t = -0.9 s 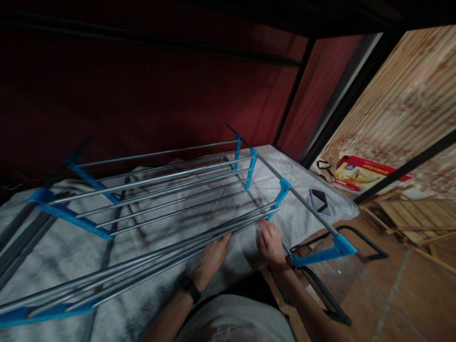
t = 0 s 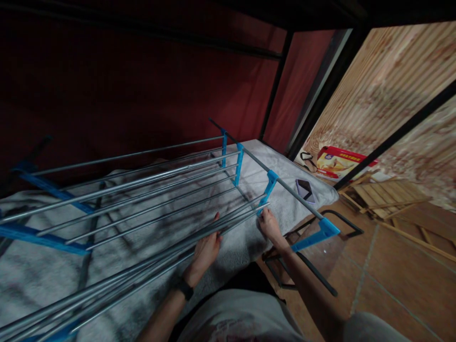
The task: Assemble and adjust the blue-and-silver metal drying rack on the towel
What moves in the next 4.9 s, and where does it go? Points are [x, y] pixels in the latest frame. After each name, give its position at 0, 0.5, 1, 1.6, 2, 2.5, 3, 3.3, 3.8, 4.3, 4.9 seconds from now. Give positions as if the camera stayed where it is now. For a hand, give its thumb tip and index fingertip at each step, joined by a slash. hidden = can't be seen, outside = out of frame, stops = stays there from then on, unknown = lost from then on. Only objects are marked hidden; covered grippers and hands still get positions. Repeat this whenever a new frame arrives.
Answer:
left hand: [219, 237]/[220, 220] [217, 239]/[219, 223] [217, 241]/[219, 225] [215, 240]/[215, 219] [217, 242]/[221, 232] [228, 271]/[245, 251] [239, 215]/[250, 201] [243, 212]/[252, 198] [264, 194]/[265, 191] stops
right hand: [263, 220]/[259, 213] [262, 221]/[259, 216] [261, 222]/[258, 217] [259, 224]/[255, 217] [258, 223]/[255, 215] [261, 210]/[269, 194] [262, 198]/[265, 186] [265, 192]/[264, 181] stops

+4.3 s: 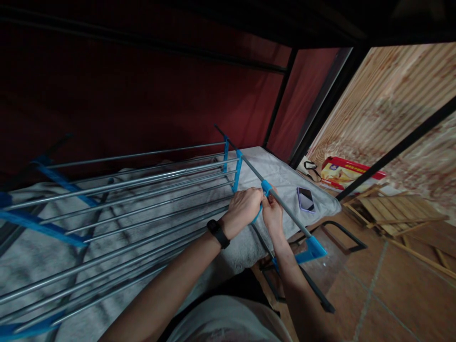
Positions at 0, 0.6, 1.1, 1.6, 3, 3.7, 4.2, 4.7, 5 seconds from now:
blue-and-silver metal drying rack: [177, 209] [175, 211] [176, 211] [174, 213] [155, 233] [166, 224] [172, 218] [174, 215] [173, 214]
left hand: [261, 197]/[260, 201] [260, 199]/[261, 199] [259, 198]/[259, 201] [258, 202]/[256, 199] [173, 277]/[187, 255] [153, 287]/[163, 267] [212, 240]/[217, 232] [251, 219]/[250, 216] [253, 218]/[251, 216]
right hand: [263, 195]/[262, 187] [263, 197]/[260, 188] [262, 198]/[260, 192] [261, 200]/[258, 196] unknown

